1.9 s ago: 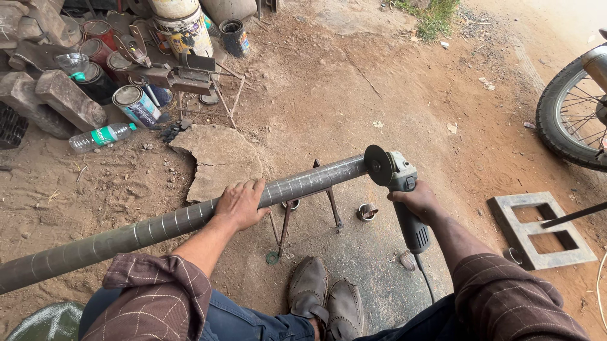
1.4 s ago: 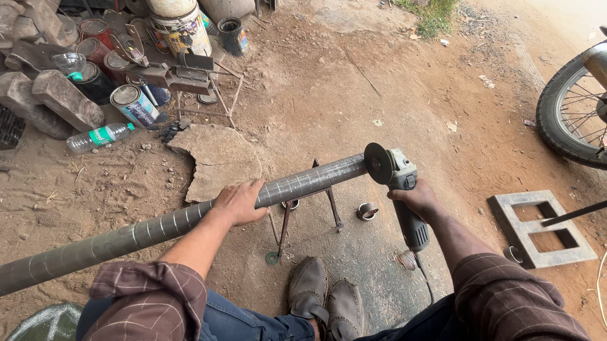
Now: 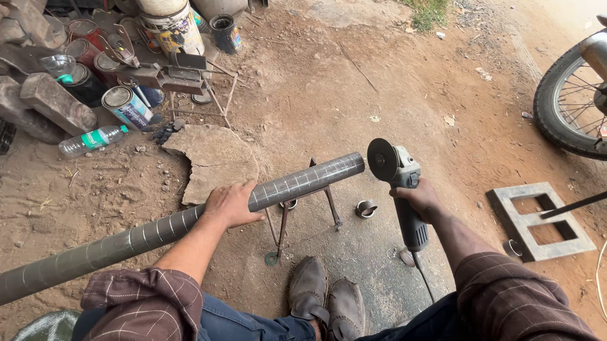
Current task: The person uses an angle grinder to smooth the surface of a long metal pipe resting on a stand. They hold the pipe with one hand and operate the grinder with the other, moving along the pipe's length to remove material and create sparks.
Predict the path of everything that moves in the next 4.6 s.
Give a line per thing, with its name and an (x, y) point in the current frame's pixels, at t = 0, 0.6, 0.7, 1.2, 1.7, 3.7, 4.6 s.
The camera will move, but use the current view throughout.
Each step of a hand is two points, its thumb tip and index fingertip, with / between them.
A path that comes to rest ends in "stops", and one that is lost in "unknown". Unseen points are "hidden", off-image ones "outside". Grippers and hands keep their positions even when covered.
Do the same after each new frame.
long grey metal pipe with chalk marks: (189, 221) (187, 220) (187, 220) (187, 219) (182, 220) (140, 241) (186, 219)
corded angle grinder: (406, 189) (397, 196) (398, 196) (398, 197) (393, 192) (364, 169) (396, 193)
right hand: (392, 194)/(400, 188) (383, 202)/(389, 194) (383, 202)/(390, 192) (381, 202)/(392, 192) (380, 198)/(388, 192) (355, 192)/(359, 183) (383, 199)/(393, 191)

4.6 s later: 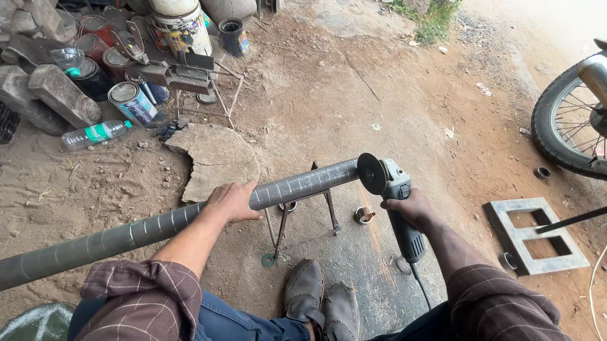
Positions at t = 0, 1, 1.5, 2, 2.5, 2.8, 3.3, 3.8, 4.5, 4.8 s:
left hand: (259, 217)/(253, 189) (260, 215)/(255, 188) (266, 218)/(256, 186) (259, 215)/(256, 184) (255, 219)/(251, 191) (258, 218)/(251, 190) (260, 215)/(255, 181) (265, 212)/(260, 183) stops

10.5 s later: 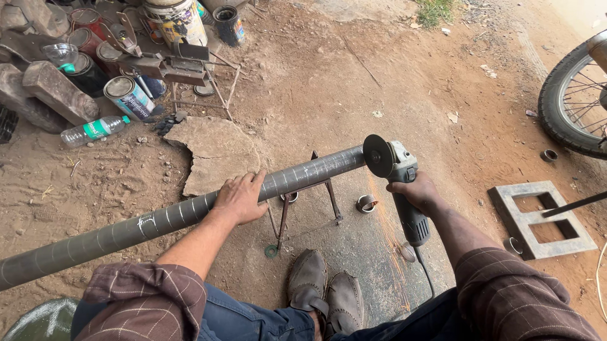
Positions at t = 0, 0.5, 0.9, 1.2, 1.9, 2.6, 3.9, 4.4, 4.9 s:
long grey metal pipe with chalk marks: (193, 210) (195, 210) (194, 211) (195, 211) (200, 209) (265, 190) (200, 209) stops
corded angle grinder: (404, 185) (404, 185) (404, 185) (406, 186) (411, 192) (404, 198) (410, 188) stops

